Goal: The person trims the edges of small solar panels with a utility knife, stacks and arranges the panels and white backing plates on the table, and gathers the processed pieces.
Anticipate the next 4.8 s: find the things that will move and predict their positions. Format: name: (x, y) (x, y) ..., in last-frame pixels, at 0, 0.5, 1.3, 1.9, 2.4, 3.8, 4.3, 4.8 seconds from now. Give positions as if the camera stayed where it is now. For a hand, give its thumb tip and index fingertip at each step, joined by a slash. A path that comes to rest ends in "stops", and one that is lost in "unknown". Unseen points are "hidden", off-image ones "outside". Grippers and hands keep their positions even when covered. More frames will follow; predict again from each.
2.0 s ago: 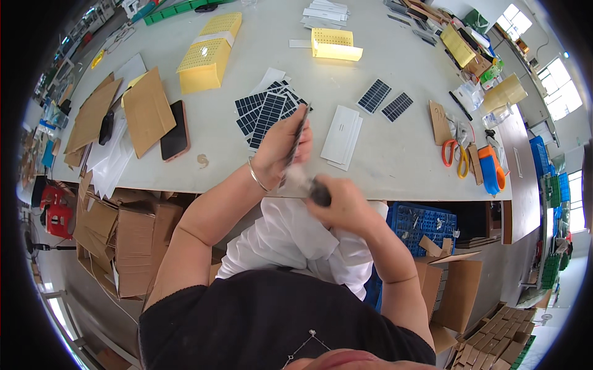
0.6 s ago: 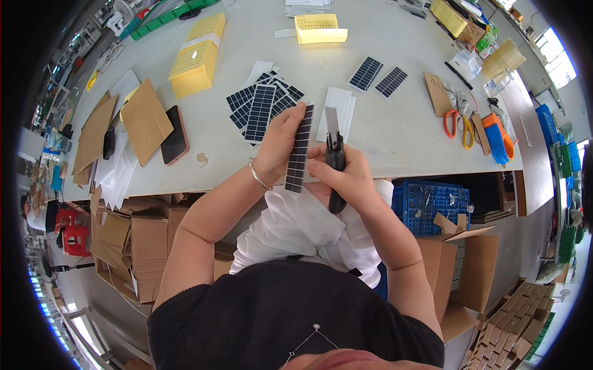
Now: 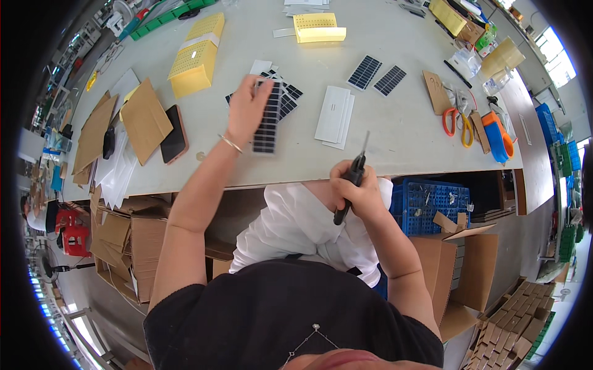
black utility knife: (354, 178) (353, 198) (359, 199) (363, 199) (425, 119) hidden (431, 116) (431, 116)
small solar panel: (268, 117) (256, 113) stops
stack of white-backed solar panels: (335, 117) (335, 117) (342, 113) (336, 106) (327, 88) (323, 95) (328, 107) (332, 111)
small solar panel: (389, 80) (389, 80) (389, 80) (389, 80) (389, 80) (373, 89) (331, 129) hidden
left hand: (269, 85)/(264, 88) (305, 115)/(304, 97) (343, 148)/(329, 117) (317, 130)/(318, 114) (306, 112)/(312, 101) (313, 110)/(309, 102) (321, 114)/(320, 108) (323, 129)/(322, 113)
right hand: (332, 182)/(331, 185) (335, 203)/(336, 204) (334, 205)/(334, 206) (339, 203)/(338, 200) (421, 117)/(433, 100) (384, 87)/(367, 74) (351, 132)/(348, 124) (357, 118)/(366, 79)

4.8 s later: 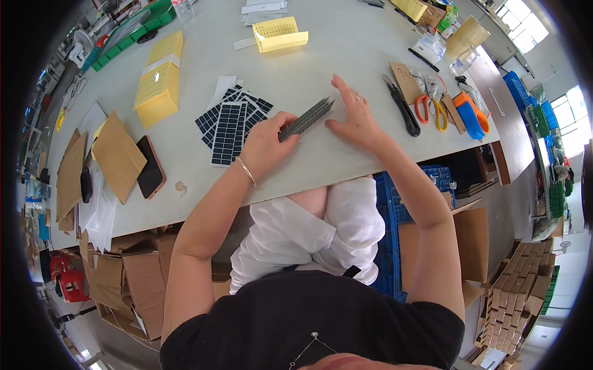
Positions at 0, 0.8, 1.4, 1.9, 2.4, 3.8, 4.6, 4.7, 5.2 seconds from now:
stack of white-backed solar panels: (305, 119) (312, 134) (296, 129) (285, 158) (285, 172) (304, 167) (314, 164) (318, 162) (336, 164)
left hand: (297, 138)/(294, 122) (288, 144)/(293, 133) (310, 140)/(295, 90) (287, 129)/(293, 122) (287, 146)/(303, 127) (241, 136)/(309, 120) (261, 125)/(309, 114) (262, 124)/(310, 113) (293, 140)/(318, 114)
right hand: (329, 121)/(334, 80) (329, 134)/(323, 122) (326, 136)/(328, 124) (298, 183)/(310, 159) (299, 194)/(314, 168) (320, 181)/(332, 157) (332, 171)/(334, 151) (334, 168)/(334, 149) (340, 170)/(339, 152)

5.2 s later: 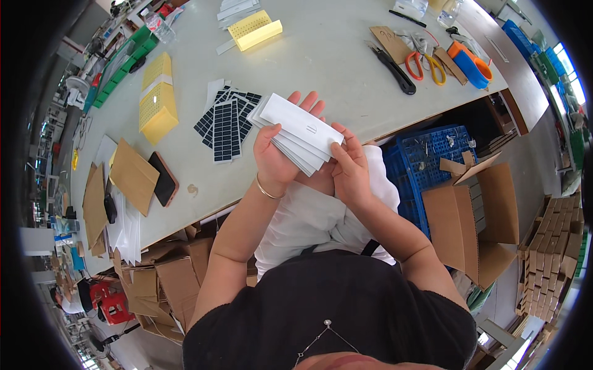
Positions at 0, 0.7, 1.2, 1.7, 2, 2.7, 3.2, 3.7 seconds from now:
black utility knife: (395, 70) (395, 70) (395, 70) (395, 70) (395, 70) (395, 70) (383, 60) (363, 100)
stack of white-backed solar panels: (297, 132) (296, 133) (304, 132) (307, 131) (290, 94) (281, 111) stops
small solar panel: hidden hidden (305, 123) (315, 118) (332, 106) (326, 98) (302, 121) (297, 129)
left hand: (277, 122)/(300, 93) (282, 117)/(301, 99) (287, 106)/(301, 101) (287, 94)/(298, 98) (300, 90)/(283, 89) (307, 83)/(313, 84) (299, 98)/(311, 109) (289, 105)/(303, 117)
right hand: (336, 142)/(333, 125) (316, 162)/(325, 133) (328, 145)/(328, 131) (344, 133)/(332, 132) (359, 126)/(340, 126) (351, 119)/(334, 122) (390, 70)/(394, 64) (363, 116)/(364, 88)

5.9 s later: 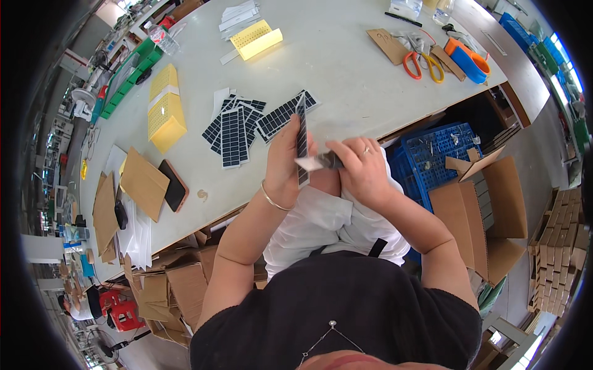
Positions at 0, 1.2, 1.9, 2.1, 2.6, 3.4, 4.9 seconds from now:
black utility knife: (330, 161) (347, 168) (367, 149) (375, 155) (362, 168) (362, 173) (332, 170)
small solar panel: (302, 141) (297, 139) (305, 156) (241, 129) (226, 132) stops
small solar panel: hidden hidden hidden hidden hidden (291, 159) (297, 182)
left hand: (293, 117)/(305, 129) (286, 110)/(296, 129) (299, 131)/(292, 141) (242, 110)/(232, 116) (278, 128)/(261, 110) (270, 131)/(272, 127) (288, 132)/(306, 152)
right hand: (345, 159)/(334, 140) (331, 189)/(335, 179) (344, 151)/(342, 153) (354, 155)/(352, 157) (343, 170)/(342, 171) (343, 171)/(343, 170) (322, 177)/(330, 172)

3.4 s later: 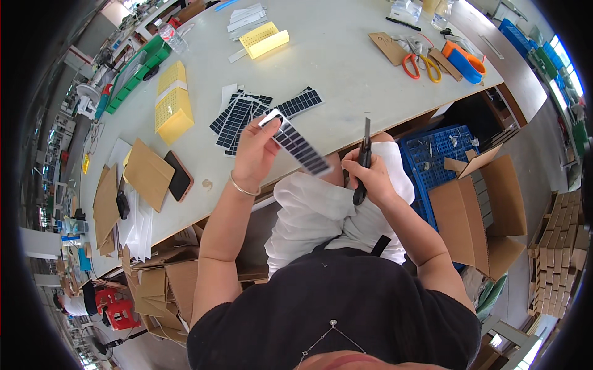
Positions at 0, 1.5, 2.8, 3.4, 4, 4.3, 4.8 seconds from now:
black utility knife: (363, 162) (336, 159) (351, 164) (349, 163) (362, 161) (358, 154) (353, 168)
small solar panel: (296, 143) (303, 165) (274, 142) (253, 135) (232, 129) stops
small solar panel: hidden hidden hidden hidden (303, 116) (313, 153) (299, 148)
left hand: (276, 121)/(278, 118) (293, 123)/(310, 142) (272, 114)/(271, 119) (264, 113)/(254, 101) (284, 132)/(282, 111) (292, 163)/(299, 140) (279, 132)/(288, 127)
right hand: (345, 162)/(345, 162) (325, 167)/(332, 163) (332, 173)/(333, 173) (331, 170)/(333, 171) (341, 160)/(339, 156) (338, 156)/(337, 151) (333, 166)/(332, 160)

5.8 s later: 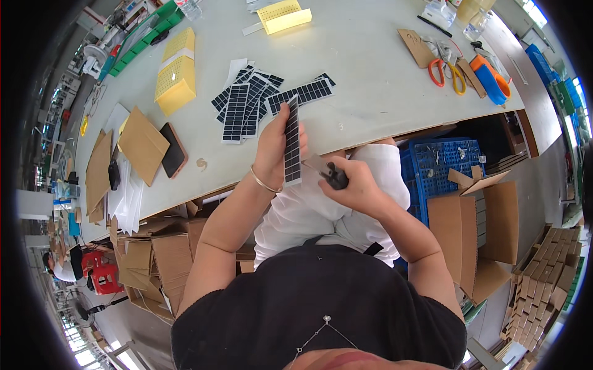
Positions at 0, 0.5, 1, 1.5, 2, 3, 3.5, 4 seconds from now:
black utility knife: (334, 176) (300, 231) (341, 174) (350, 165) (348, 156) (339, 174) (345, 170) (371, 171)
small solar panel: (293, 141) (286, 136) (235, 110) (228, 105) (228, 105) (228, 105) (228, 105) hidden
small solar panel: hidden hidden hidden (296, 97) (299, 161) (293, 147) (290, 141) (239, 103)
left hand: (284, 104)/(294, 124) (277, 100)/(285, 122) (246, 85)/(230, 76) (277, 112)/(271, 93) (287, 110)/(295, 120) (286, 99)/(293, 117) (272, 96)/(284, 107) (215, 71)/(219, 76)
right hand: (321, 186)/(327, 174) (318, 219)/(313, 207) (328, 187)/(332, 173) (331, 172)/(341, 170) (330, 159)/(340, 159) (326, 184)/(334, 171) (320, 181)/(322, 173) (352, 166)/(357, 171)

